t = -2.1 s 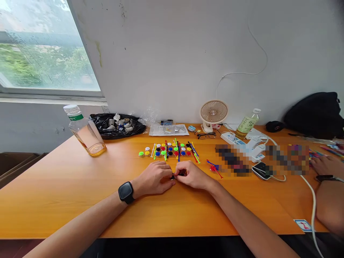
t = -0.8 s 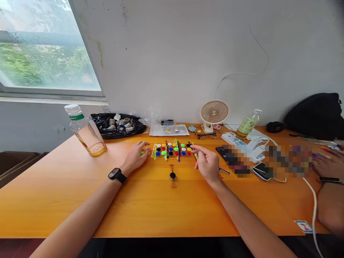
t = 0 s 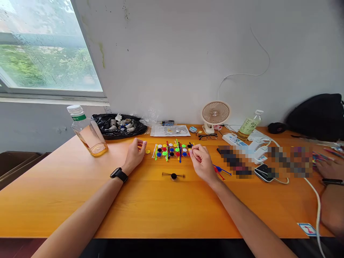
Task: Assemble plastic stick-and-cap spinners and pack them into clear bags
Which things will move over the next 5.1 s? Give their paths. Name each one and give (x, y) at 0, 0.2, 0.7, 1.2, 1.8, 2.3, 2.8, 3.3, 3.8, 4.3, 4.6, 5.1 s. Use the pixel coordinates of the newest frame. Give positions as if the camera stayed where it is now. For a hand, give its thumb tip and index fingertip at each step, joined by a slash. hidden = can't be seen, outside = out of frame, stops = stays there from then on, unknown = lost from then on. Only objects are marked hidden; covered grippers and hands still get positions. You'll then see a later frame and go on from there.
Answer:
black stick-and-cap spinner: (174, 176) (174, 176) (174, 176) (174, 176) (174, 176) (179, 176) (203, 172) (204, 174) hidden hidden hidden hidden
white spinner cap: hidden hidden hidden hidden hidden hidden hidden (171, 165) (175, 172) stops
white spinner stick: (154, 151) (154, 151) (154, 151) (154, 151) (154, 151) (150, 146) (179, 175) (173, 182) (175, 184) (174, 166) (174, 169) (176, 172)
left hand: (146, 142)/(144, 144) (141, 142)/(142, 142) (151, 150)/(148, 148) (154, 151)/(156, 150) (153, 151)/(155, 152) (152, 148)/(153, 150) (178, 176)/(176, 178) (173, 168)/(177, 165) (174, 171)/(178, 168) (173, 168)/(175, 170) (171, 170)/(175, 168) (174, 174)/(178, 175)
right hand: (190, 151)/(200, 162) (191, 152)/(201, 161) (200, 156)/(192, 154) (197, 155)/(189, 158) (181, 170)/(174, 170) (183, 179)/(178, 179) (198, 173)/(195, 164) (175, 180)/(175, 184) (179, 185)/(180, 185) (177, 166)/(176, 168) (177, 169)/(177, 171) (178, 170)/(178, 169)

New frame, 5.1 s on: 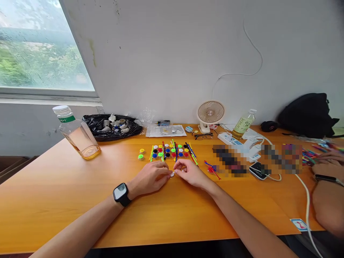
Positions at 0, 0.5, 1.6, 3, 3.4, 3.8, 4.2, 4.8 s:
red stick-and-cap spinner: (210, 170) (210, 170) (210, 170) (210, 170) (210, 170) (210, 170) (210, 170) (202, 170)
blue stick-and-cap spinner: (214, 168) (214, 168) (214, 168) (214, 168) (214, 168) (214, 168) (214, 168) (205, 170)
right hand: (174, 171)/(174, 170) (178, 163)/(178, 161) (178, 158)/(184, 169) (176, 161)/(182, 170) (177, 161)/(182, 171) (182, 159)/(184, 165) (216, 162)/(214, 158) (203, 176)/(198, 168)

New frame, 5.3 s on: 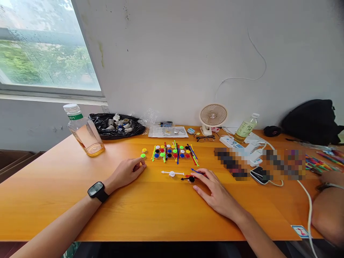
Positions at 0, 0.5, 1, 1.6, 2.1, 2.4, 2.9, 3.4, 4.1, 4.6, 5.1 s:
black stick-and-cap spinner: (191, 179) (179, 196) (174, 191) (210, 175) (208, 165) stops
white spinner cap: (172, 174) (172, 174) (171, 176) (195, 168) (213, 162) stops
white spinner stick: (172, 173) (172, 173) (170, 176) (210, 171) (214, 162) stops
red stick-and-cap spinner: (189, 176) (181, 191) (175, 182) (209, 172) (213, 167) stops
blue stick-and-cap spinner: (199, 173) (186, 184) (176, 180) (202, 172) (219, 166) stops
yellow spinner stick: hidden hidden hidden hidden hidden hidden hidden (194, 154) (194, 154) (193, 155) (178, 170)
black smartphone: (231, 163) (231, 163) (231, 163) (231, 163) (227, 158) (229, 159) (229, 155) stops
left hand: (145, 165)/(143, 168) (174, 181)/(177, 167) (152, 149)/(155, 146) (150, 152)/(151, 150) (150, 152)/(151, 150) (149, 152)/(151, 150) (149, 152)/(150, 150) (150, 149)/(154, 147) (153, 152)/(155, 151) (152, 151)/(153, 151) (169, 166)/(170, 167)
right hand: (197, 185)/(191, 174) (186, 193)/(177, 186) (170, 204)/(165, 187) (206, 175)/(204, 171) (220, 156)/(228, 150) (225, 163)/(237, 154) (224, 156)/(235, 151) (201, 140)/(203, 136) (189, 153)/(189, 151) (187, 155)/(186, 153) (178, 161)/(173, 162)

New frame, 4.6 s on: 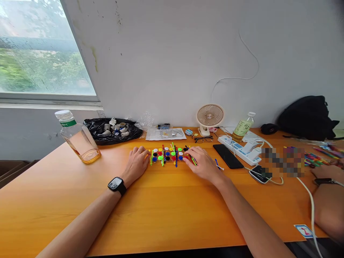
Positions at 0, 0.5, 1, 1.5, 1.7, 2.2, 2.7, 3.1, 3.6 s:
yellow spinner cap: (142, 155) (142, 155) (142, 155) (142, 155) (142, 155) (142, 155) (170, 180) stops
yellow spinner stick: (191, 158) (176, 175) (175, 158) (171, 170) (168, 174) (170, 175) (170, 179) stops
left hand: (149, 155)/(151, 155) (166, 170)/(167, 171) (169, 179)/(180, 170) (167, 173)/(165, 170) (167, 176)/(170, 175) (167, 177)/(168, 178) (168, 181)/(171, 182) (169, 182)/(172, 184) (169, 184)/(172, 185)
right hand: (185, 158)/(184, 156) (175, 164)/(170, 166) (178, 160)/(177, 160) (174, 170)/(172, 167) (170, 173)/(169, 171) (170, 176)/(173, 175) (171, 181)/(174, 180) stops

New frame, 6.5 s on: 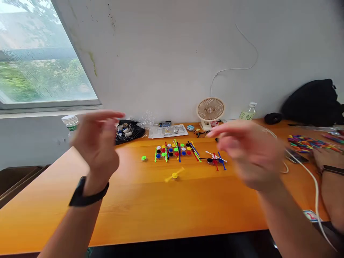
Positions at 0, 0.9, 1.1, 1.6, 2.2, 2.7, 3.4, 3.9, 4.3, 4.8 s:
yellow spinner cap: (175, 176) (175, 176) (174, 175) (178, 175) (195, 175) (208, 165) (215, 160) stops
yellow spinner stick: (175, 175) (175, 175) (174, 176) (177, 173) (193, 173) (206, 163) (216, 159) stops
green spinner cap: (144, 158) (147, 157) (148, 157) (150, 156) (169, 172) (175, 178) (175, 178) (175, 178) (175, 178) (174, 171)
green spinner stick: (156, 154) (156, 154) (156, 154) (156, 154) (156, 154) (156, 154) (156, 154) (150, 153) (152, 156) (167, 158)
left hand: (123, 124)/(126, 123) (149, 154)/(149, 155) (148, 157)/(151, 153) (152, 158)/(152, 156) (172, 174)/(173, 173) (159, 156)/(160, 157) (154, 156)/(157, 156) (148, 151)/(149, 153) (154, 152)/(154, 156) (164, 158)/(165, 160)
right hand: (206, 143)/(200, 142) (179, 169)/(174, 168) (178, 172)/(171, 168) (183, 176)/(178, 175) (196, 176)/(197, 175) (208, 165)/(209, 159) (211, 157)/(211, 156) (208, 149)/(208, 150) (193, 155)/(194, 156) (173, 175)/(173, 172)

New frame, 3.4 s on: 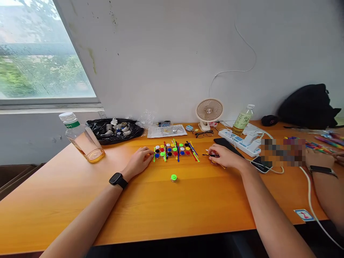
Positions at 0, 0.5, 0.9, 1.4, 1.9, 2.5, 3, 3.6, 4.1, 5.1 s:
green spinner cap: (174, 177) (174, 177) (174, 177) (173, 170) stops
green spinner stick: (154, 155) (149, 152) (151, 155) (166, 158) (170, 165) (171, 166) (172, 169) stops
left hand: (153, 155)/(155, 155) (147, 151)/(148, 152) (153, 152)/(153, 155) (162, 158)/(164, 160) (169, 165)/(169, 168) (170, 169)/(173, 167) (170, 171)/(173, 172) (169, 171)/(176, 171) (170, 176)/(174, 176) (164, 159)/(166, 158)
right hand: (209, 157)/(209, 157) (206, 150)/(207, 150) (192, 155)/(192, 156) (171, 175)/(172, 172) (174, 164)/(174, 164) (176, 165)/(177, 164) (175, 169)/(177, 168) (175, 168)/(176, 168) (175, 169)/(176, 170) (183, 152)/(182, 160)

